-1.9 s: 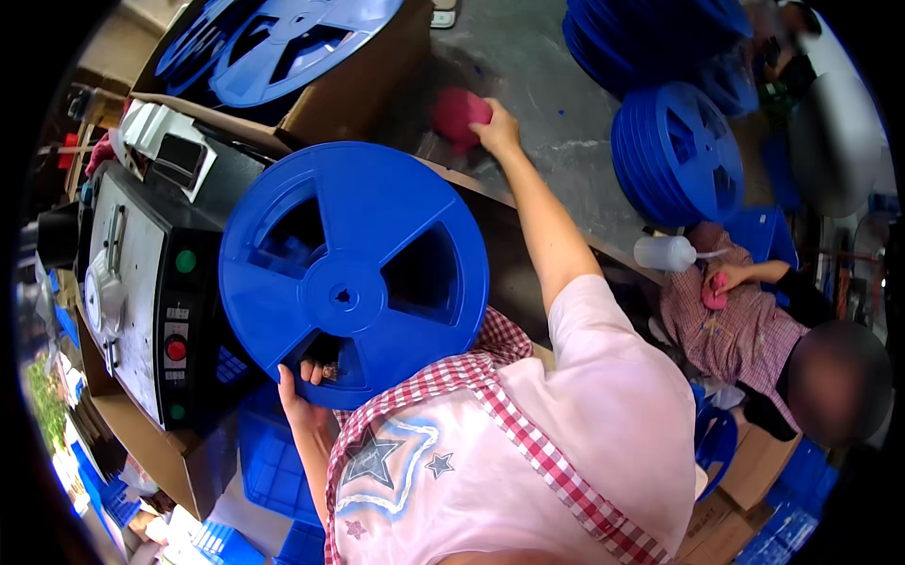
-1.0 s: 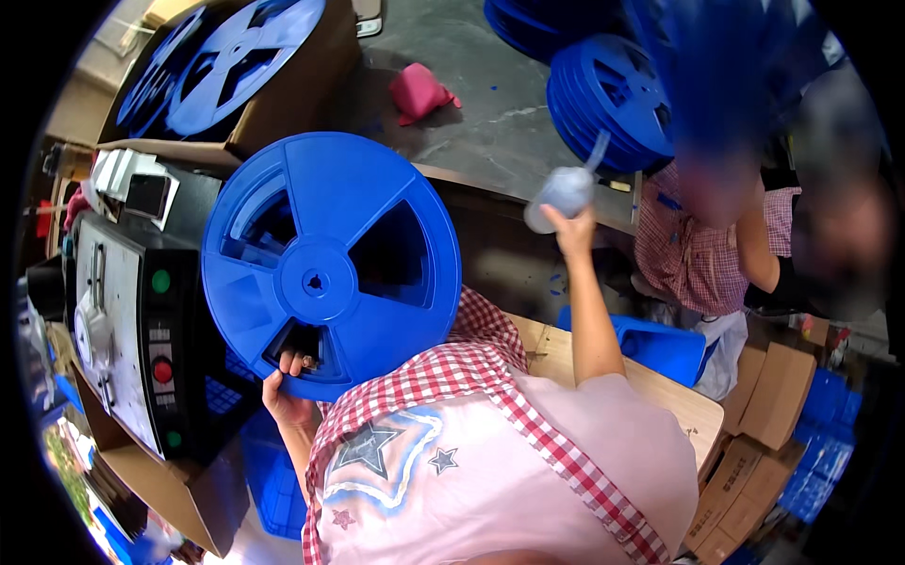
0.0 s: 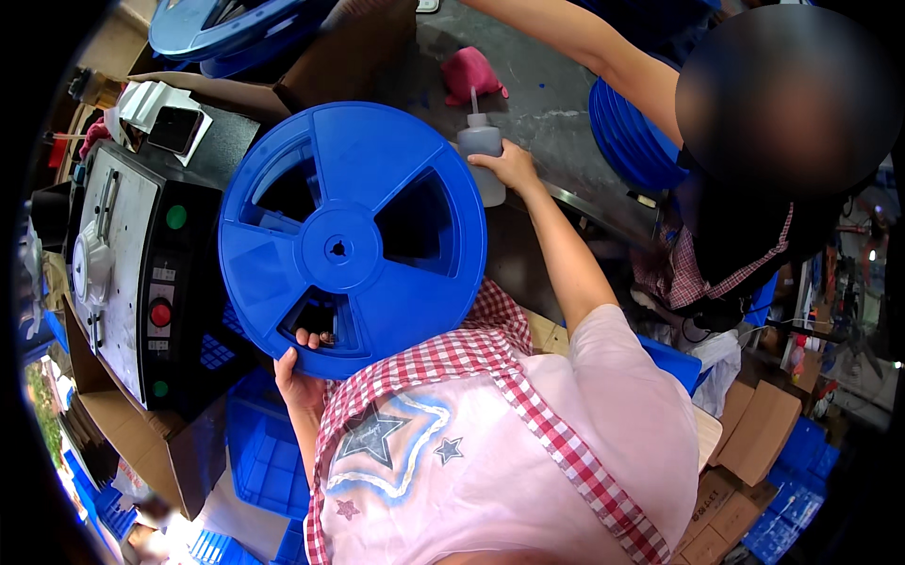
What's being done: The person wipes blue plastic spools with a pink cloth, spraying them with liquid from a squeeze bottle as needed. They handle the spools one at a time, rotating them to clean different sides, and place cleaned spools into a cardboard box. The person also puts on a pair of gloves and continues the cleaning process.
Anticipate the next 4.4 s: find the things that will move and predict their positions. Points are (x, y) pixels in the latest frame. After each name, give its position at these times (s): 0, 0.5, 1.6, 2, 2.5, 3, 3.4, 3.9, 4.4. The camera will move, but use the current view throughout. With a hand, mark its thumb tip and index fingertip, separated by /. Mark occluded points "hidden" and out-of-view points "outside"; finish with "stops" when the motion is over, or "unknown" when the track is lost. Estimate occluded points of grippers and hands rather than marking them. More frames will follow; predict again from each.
pink cloth: (471, 75) (471, 75) (292, 154) (264, 280) (478, 133) (405, 278) (572, 175) (381, 166) (384, 284)
translucent squeeze bottle: (482, 160) (537, 117) (639, 233) stops
stack of blue plastic spools: (345, 244) (353, 241) (359, 229) (377, 274) (373, 281) (378, 247) (409, 234) (423, 247) (429, 252)
left hand: (290, 349)/(287, 323) (285, 340)/(293, 328) (297, 316)/(304, 300) (307, 338)/(314, 324) (292, 334)/(302, 332) (307, 302)/(311, 304) (311, 293)/(320, 287) (322, 312)/(335, 278) (335, 309)/(340, 297)
right hand: (471, 159)/(488, 144) (526, 131)/(551, 110) (354, 186)/(335, 156) (272, 296)/(238, 267) (470, 137)/(480, 115) (406, 290)/(407, 279) (564, 173)/(576, 154) (353, 194)/(357, 149) (392, 289)/(378, 280)

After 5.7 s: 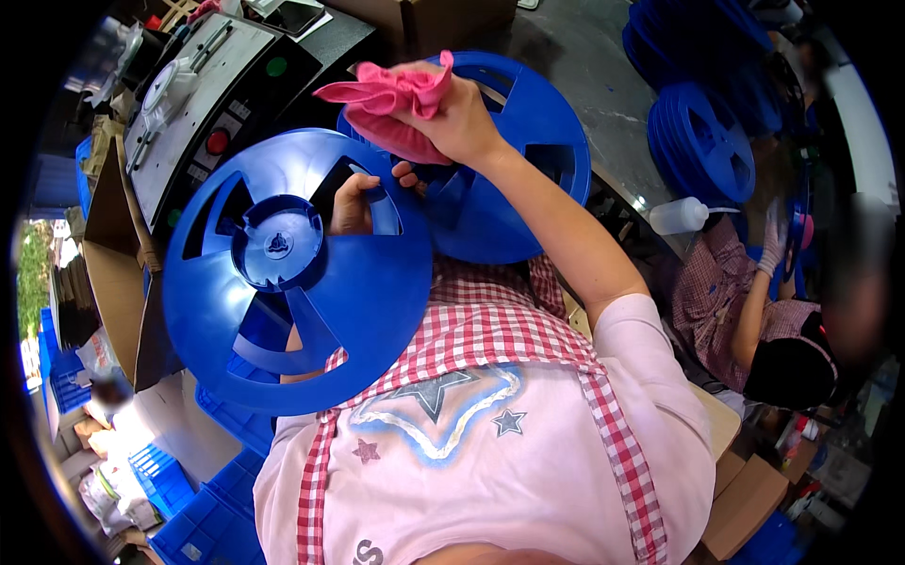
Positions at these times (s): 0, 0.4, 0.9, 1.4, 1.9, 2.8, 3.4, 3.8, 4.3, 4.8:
pink cloth: (393, 109) (382, 119) (483, 144) (496, 213) (535, 78) (504, 78) (512, 188) (421, 252) (634, 114) (393, 147)
stack of blue plastic spools: (488, 158) (487, 153) (470, 160) (465, 149) (457, 169) (481, 180) (476, 172) (486, 165) (480, 155) (490, 171)
left hand: (371, 174)/(405, 170) (399, 174)/(405, 161) (386, 182)/(389, 190) (378, 172)/(378, 186) (391, 177)/(404, 169) (396, 203)/(405, 183) (387, 194)/(397, 181) (391, 192)/(402, 182) (395, 187)/(400, 185) (397, 205)/(420, 192)
right hand: (386, 126)/(382, 85) (392, 117)/(381, 93) (488, 144)/(493, 126) (499, 221)/(503, 204) (509, 40)/(481, 4) (484, 87)/(491, 79) (522, 189)/(522, 176) (430, 261)/(423, 241) (639, 114)/(631, 97) (403, 152)/(400, 125)

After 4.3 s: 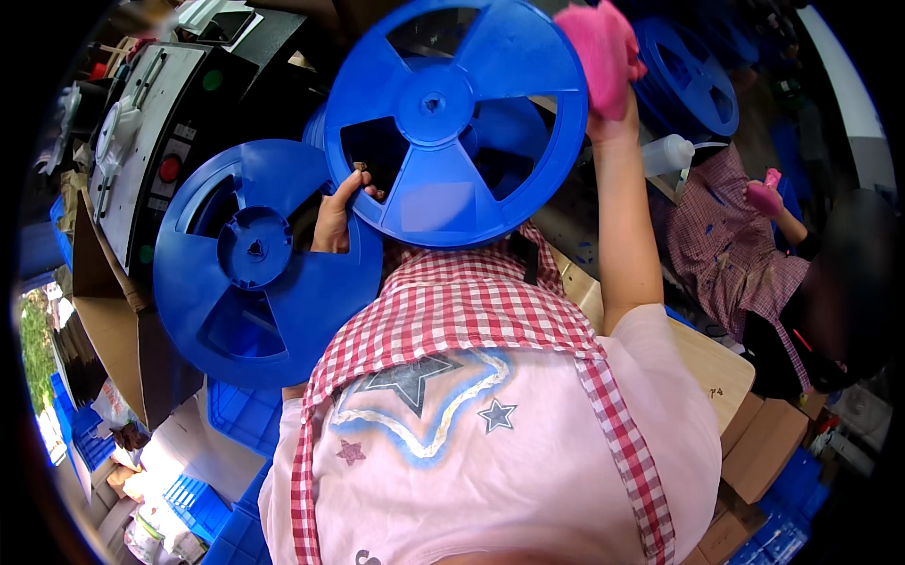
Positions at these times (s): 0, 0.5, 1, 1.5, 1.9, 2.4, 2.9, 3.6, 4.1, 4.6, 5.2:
pink cloth: (601, 56) (348, 133) (474, 120) (475, 159) (466, 185) (572, 51) (357, 107) (510, 94) (485, 174) (466, 81) (549, 27)
stack of blue plastic spools: (441, 124) (453, 139) (437, 151) (439, 138) (438, 128) (425, 129) (431, 142) (433, 146) (426, 139) (411, 150) (425, 166)
left hand: (357, 173)/(363, 170) (361, 191)/(383, 174) (361, 190)/(370, 168) (361, 179)/(370, 160) (356, 172)/(363, 159) (355, 176)/(363, 172) (354, 182)/(362, 172) (365, 193)/(367, 183) (353, 181)/(354, 182) (346, 210)/(345, 206) (362, 225)/(363, 206)
right hand: (607, 56)/(595, 40) (359, 136)/(351, 109) (477, 119)/(482, 99) (478, 156)/(484, 139) (470, 189)/(474, 168) (557, 35)/(524, 11) (354, 117)/(360, 87) (509, 90)/(516, 84) (489, 178)/(493, 157) (465, 84)/(470, 64) (553, 18)/(536, 7)

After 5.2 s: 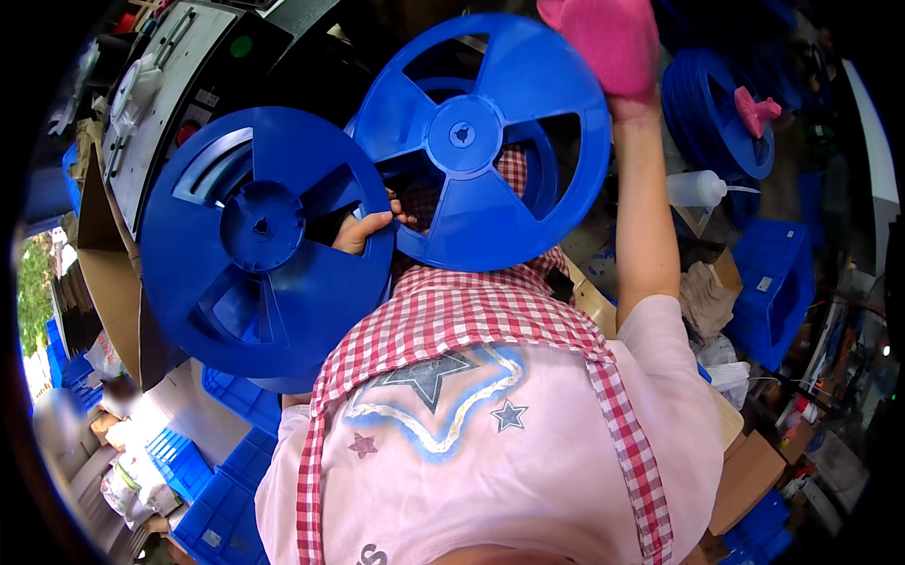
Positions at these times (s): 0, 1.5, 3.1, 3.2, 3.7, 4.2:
pink cloth: (608, 42) (474, 93) (383, 100) (427, 59) (531, 100) (437, 213)
stack of blue plastic spools: (460, 162) (275, 244) (258, 253) (254, 257) (253, 242) (262, 218)
left hand: (388, 214)/(390, 193) (382, 200)/(382, 189) (390, 237)/(399, 180) (386, 241)/(395, 182) (379, 229)/(389, 182) (385, 207)/(390, 171)
right hand: (614, 34)/(598, 19) (475, 88)/(466, 75) (389, 99)/(394, 73) (420, 65)/(433, 49) (517, 102)/(530, 96) (450, 212)/(452, 188)

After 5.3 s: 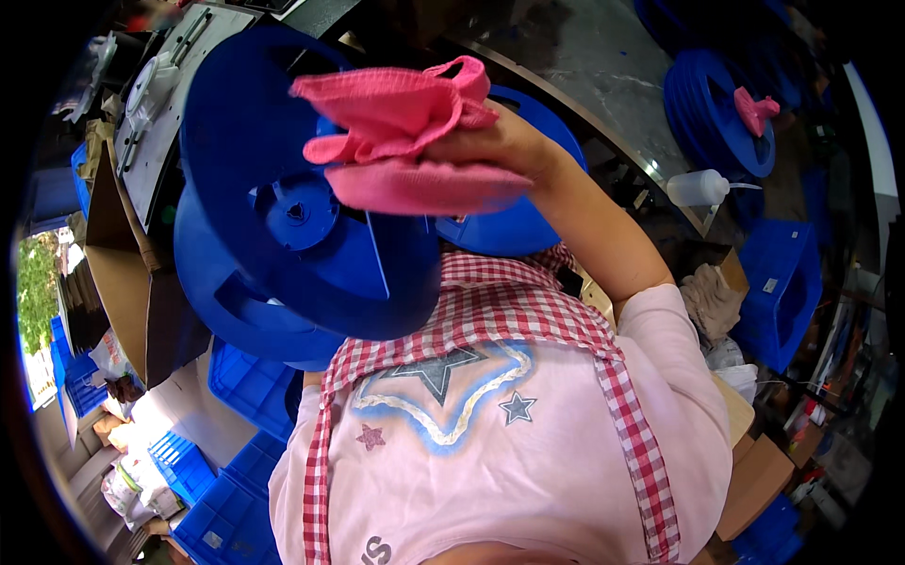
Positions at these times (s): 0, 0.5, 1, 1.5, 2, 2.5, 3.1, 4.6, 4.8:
pink cloth: (407, 137) (495, 71) (557, 123) (493, 184) (612, 84) (155, 339) (162, 351) (513, 12) (520, 23)
stack of blue plastic spools: (294, 233) (260, 220) (239, 233) (206, 262) (190, 290) (206, 368) (145, 454) hidden hidden
left hand: (408, 194)/(430, 171) (400, 213)/(408, 208) (377, 212)/(380, 208) (327, 177)/(331, 126) (313, 189)/(324, 137) (243, 243)/(239, 208) (137, 378)/(134, 365) (155, 227)/(157, 217) (323, 146)/(333, 131)
right hand: (444, 126)/(406, 83) (480, 77)/(493, 64) (544, 126)/(555, 116) (495, 176)/(503, 160) (624, 22)/outside (169, 386)/(111, 349) (173, 374)/(137, 353) (516, 14)/(516, 19) (526, 25)/(542, 24)

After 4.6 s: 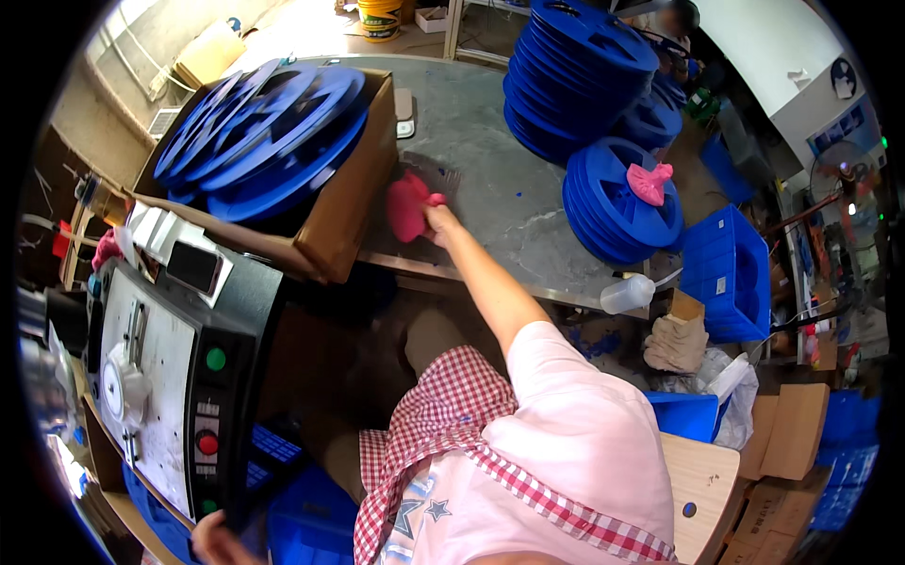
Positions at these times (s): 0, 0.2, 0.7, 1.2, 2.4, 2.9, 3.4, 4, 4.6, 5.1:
pink cloth: (410, 206) (419, 214) (437, 210) stops
translucent squeeze bottle: (628, 294) (628, 294) (628, 294) (628, 294) (628, 294) (628, 294) (629, 295) (425, 253) (484, 285) (464, 268)
stack of blue plastic spools: (594, 38) (594, 38) (598, 34) (592, 39) (597, 85) (444, 345) (422, 369) (388, 389) stops
left hand: (215, 531)/(211, 522) (325, 442)/(328, 430) (377, 411)/(377, 399) (365, 413)/(366, 400) (536, 330)/(518, 278) (399, 391)/(418, 386) (344, 421)/(363, 423) (343, 452)/(353, 458) (336, 446)/(353, 450) (356, 453)/(360, 452)
right hand: (413, 201)/(414, 204) (425, 208)/(438, 197) (579, 77)/(594, 49) (579, 85)/(587, 70) (598, 153)/(624, 139) (436, 438)/(427, 408) (610, 298)/(641, 298) (419, 270)/(419, 236) (473, 283)/(479, 259) (455, 261)/(460, 254)

